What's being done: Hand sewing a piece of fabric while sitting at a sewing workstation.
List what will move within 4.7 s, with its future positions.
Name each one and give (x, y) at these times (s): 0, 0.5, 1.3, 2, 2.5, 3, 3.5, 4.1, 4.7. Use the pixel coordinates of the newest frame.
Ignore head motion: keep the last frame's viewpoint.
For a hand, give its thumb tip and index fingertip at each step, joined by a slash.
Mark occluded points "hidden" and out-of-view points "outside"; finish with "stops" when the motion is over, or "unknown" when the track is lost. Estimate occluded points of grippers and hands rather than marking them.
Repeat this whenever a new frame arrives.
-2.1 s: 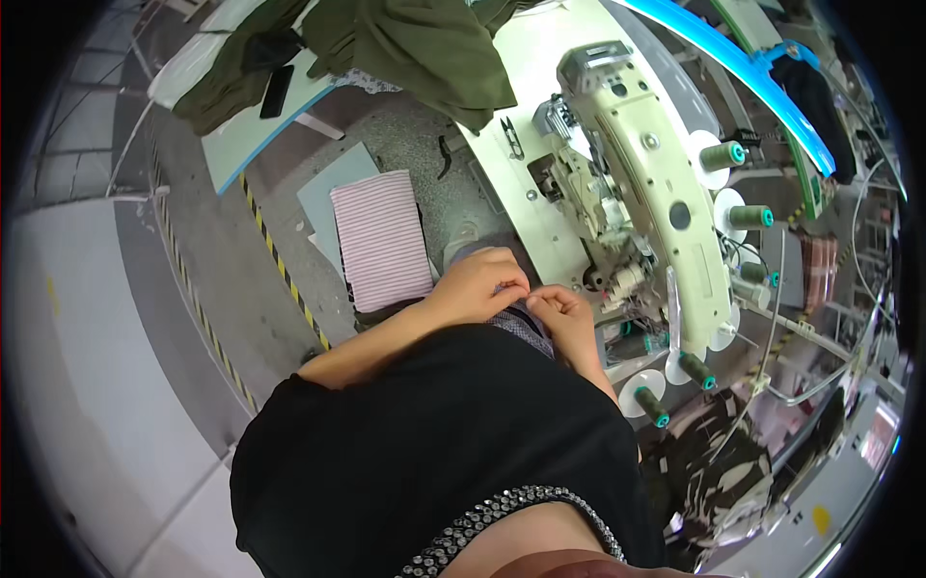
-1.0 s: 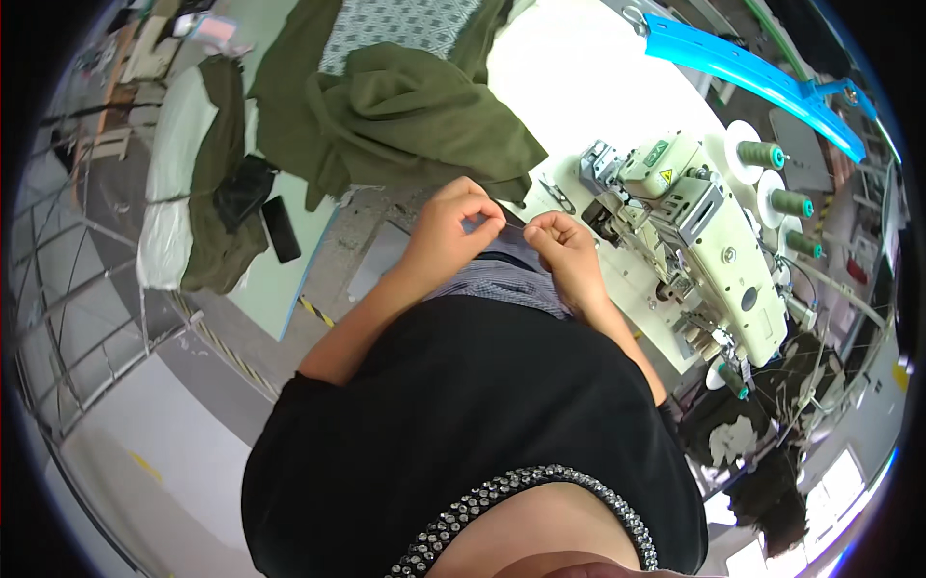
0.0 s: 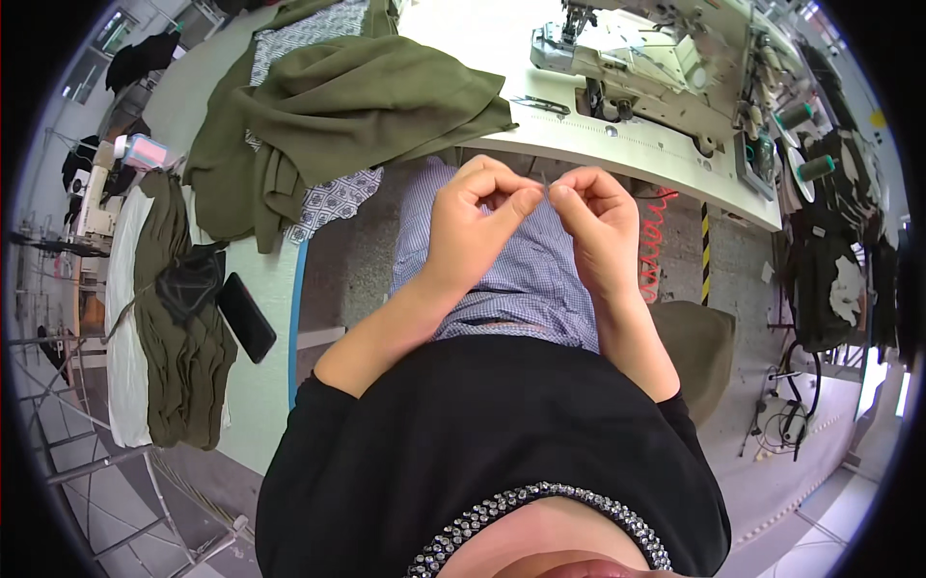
sewing needle with thread: (546, 188) (531, 258) (513, 199) (514, 166) (509, 160) (512, 157) (513, 159) (507, 157) (533, 186)
left hand: (535, 194)/(534, 192) (522, 270)/(521, 267) (511, 209)/(508, 200) (511, 171)/(506, 166) (506, 166)/(499, 161) (504, 158)/(506, 146) (508, 164)/(509, 153) (497, 159)/(500, 153) (524, 192)/(527, 186)
right hand: (554, 188)/(557, 189) (535, 262)/(540, 262) (518, 203)/(519, 206) (518, 168)/(516, 172) (517, 164)/(517, 160) (519, 165)/(511, 163) (523, 169)/(515, 166) (536, 187)/(507, 165) (537, 183)/(522, 164)

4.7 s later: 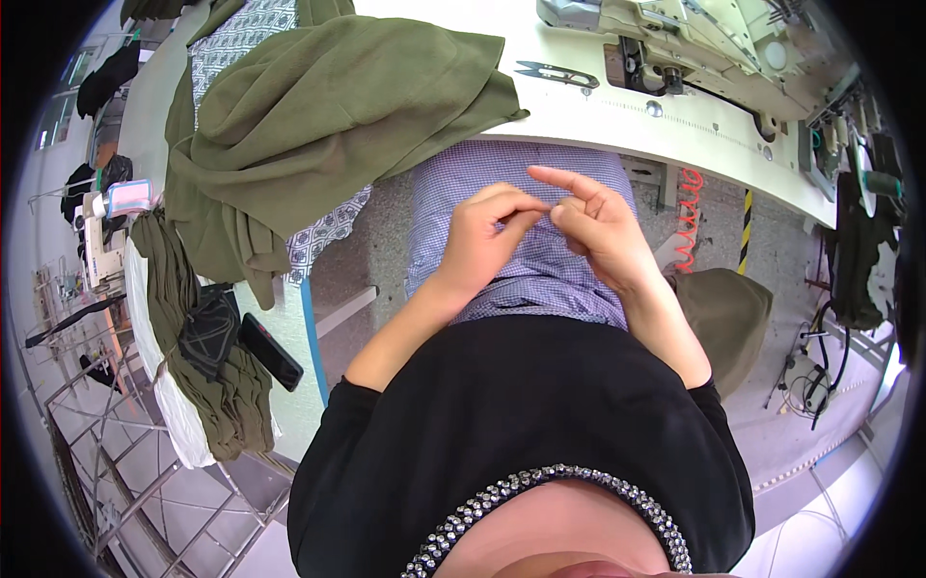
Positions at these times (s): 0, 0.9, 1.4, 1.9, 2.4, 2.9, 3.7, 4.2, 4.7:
black thread snips: (558, 75) (558, 75) (558, 75) (555, 73) (631, 120) (545, 192) (539, 202) stops
sewing needle with thread: (550, 210) (542, 189) (509, 197) (489, 181) (467, 205) (501, 189) (501, 194) stops
left hand: (539, 216)/(542, 206) (520, 201)/(531, 198) (484, 170)/(495, 173) (482, 183)/(484, 183) (460, 207)/(457, 206) (498, 195)/(494, 195) (503, 201)/(494, 201) stops
right hand: (554, 214)/(535, 176) (548, 184)/(553, 183) (511, 206)/(517, 201) (571, 88)/(570, 72) (633, 122)/(639, 107) (540, 200)/(531, 187) (534, 209)/(534, 210) (534, 213)/(541, 224) (533, 214)/(542, 226)

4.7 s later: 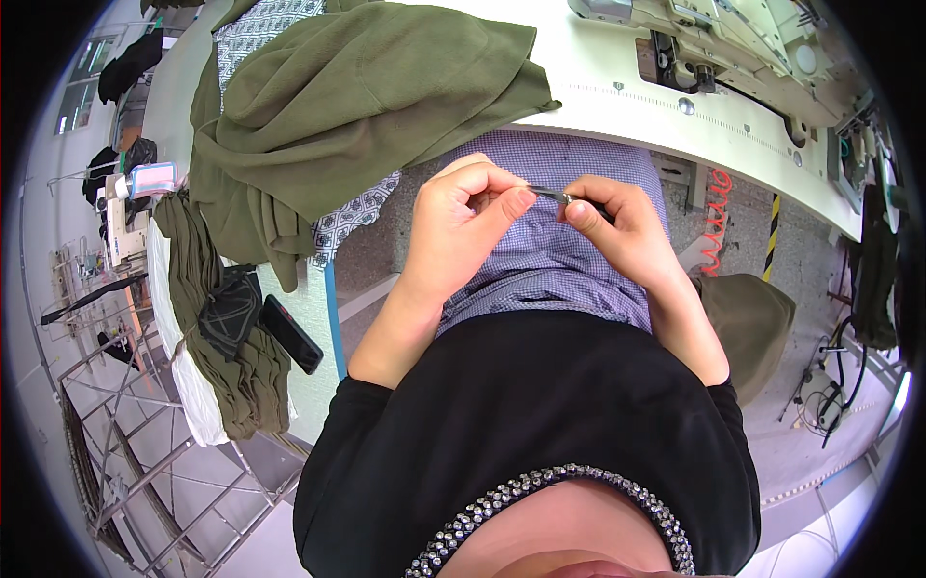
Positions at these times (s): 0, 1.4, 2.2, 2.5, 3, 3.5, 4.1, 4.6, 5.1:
olive green fleece garment: (380, 95) (380, 95) (367, 104) (351, 112) (356, 139) (377, 154) (386, 169) (385, 180) (388, 192)
black thread snips: (566, 198) (657, 89) stops
sewing needle with thread: (531, 188) hidden hidden hidden hidden hidden hidden hidden (537, 217)
left hand: (531, 196)/(522, 196) (512, 276)/(513, 274) (393, 184)/(398, 177) (343, 222)/(354, 189) (346, 263)/(350, 213) (453, 196)/(451, 168) (454, 212)/(424, 151) (472, 233)/(430, 163) (442, 232)/(416, 175)
right hand: (563, 207)/(571, 219) (690, 152)/(670, 144) (708, 149)/(688, 136) (507, 183)/(490, 195) (482, 149)/(463, 157) (386, 297)/(378, 310) (471, 365)/(459, 371) (837, 211)/(836, 187) (555, 215)/(548, 199)

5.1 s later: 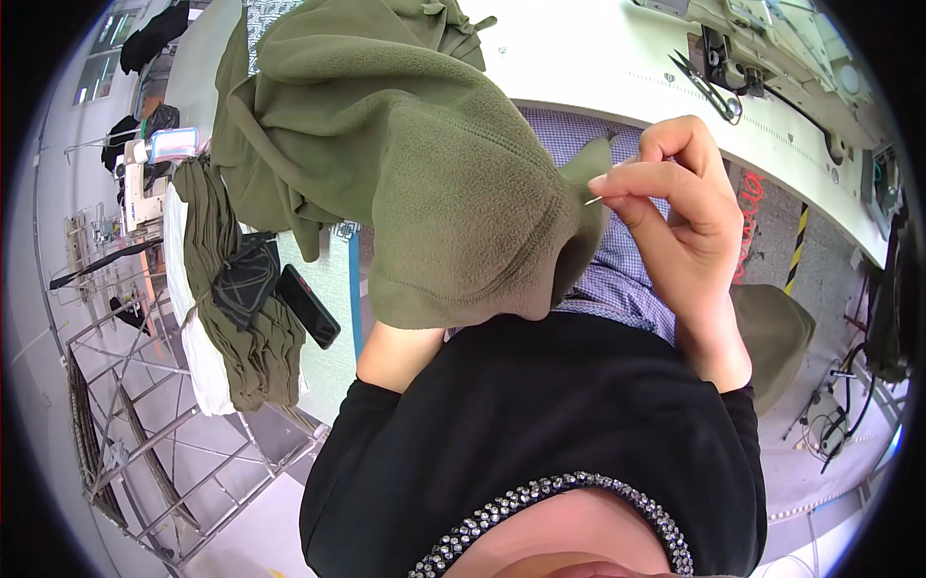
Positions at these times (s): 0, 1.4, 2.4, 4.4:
sewing needle with thread: (595, 199) (567, 191) hidden hidden
left hand: (485, 207)/(459, 145) (501, 201)/(463, 137) (479, 192)/(459, 140) (473, 185)/(471, 137)
right hand: (612, 200)/(610, 180) (604, 206)/(592, 189) unknown

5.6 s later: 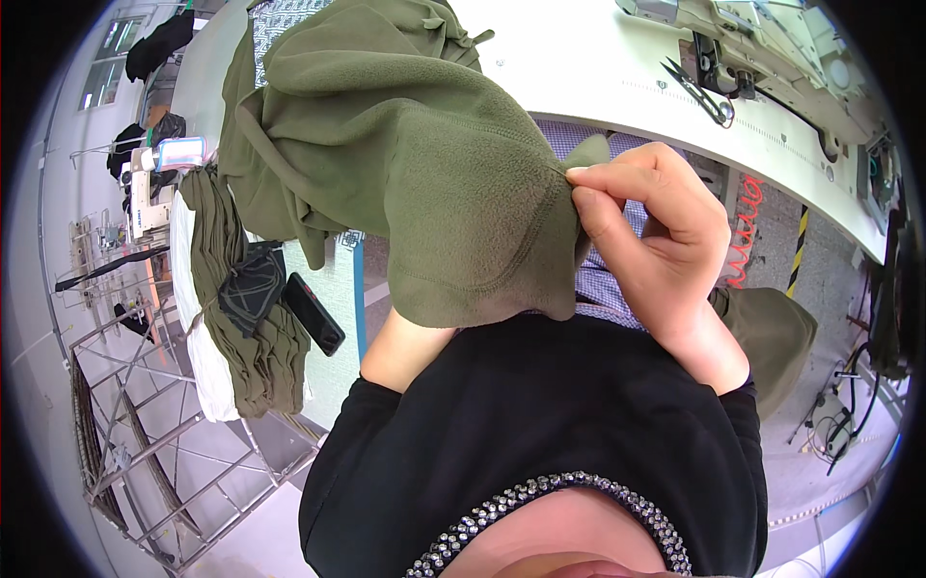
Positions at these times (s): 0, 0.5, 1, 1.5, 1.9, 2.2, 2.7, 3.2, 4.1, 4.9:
olive green fleece garment: (431, 159) (432, 157) (434, 158) (430, 158) (427, 159) (417, 164) (434, 163) (416, 173) (424, 183) (418, 189)
sewing needle with thread: (564, 175) (566, 182) (561, 181) (557, 179) (549, 168) (541, 180) (548, 142) (607, 107) (676, 72) (504, 218)
right hand: (591, 195)/(582, 176) (595, 204)/(584, 189) (591, 203)/(580, 188) (584, 203)/(576, 185) (560, 192)/(561, 159) (556, 184)/(559, 170) (551, 132)/(562, 122) (530, 83)/(535, 84) (694, 68)/(693, 56) (541, 221)/(523, 202)

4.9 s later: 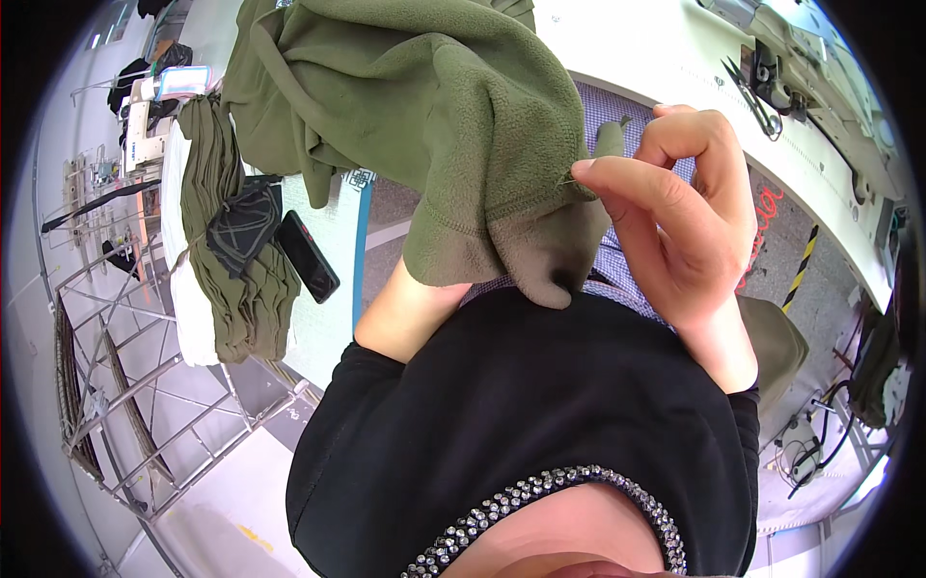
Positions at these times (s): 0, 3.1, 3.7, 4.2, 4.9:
sewing needle with thread: (570, 176) hidden (601, 180) (600, 181) (607, 178)
left hand: (481, 139)/(524, 105) (558, 161)/(590, 136) (515, 131)/(562, 111) (515, 135)/(566, 106) (533, 142)/(559, 100)

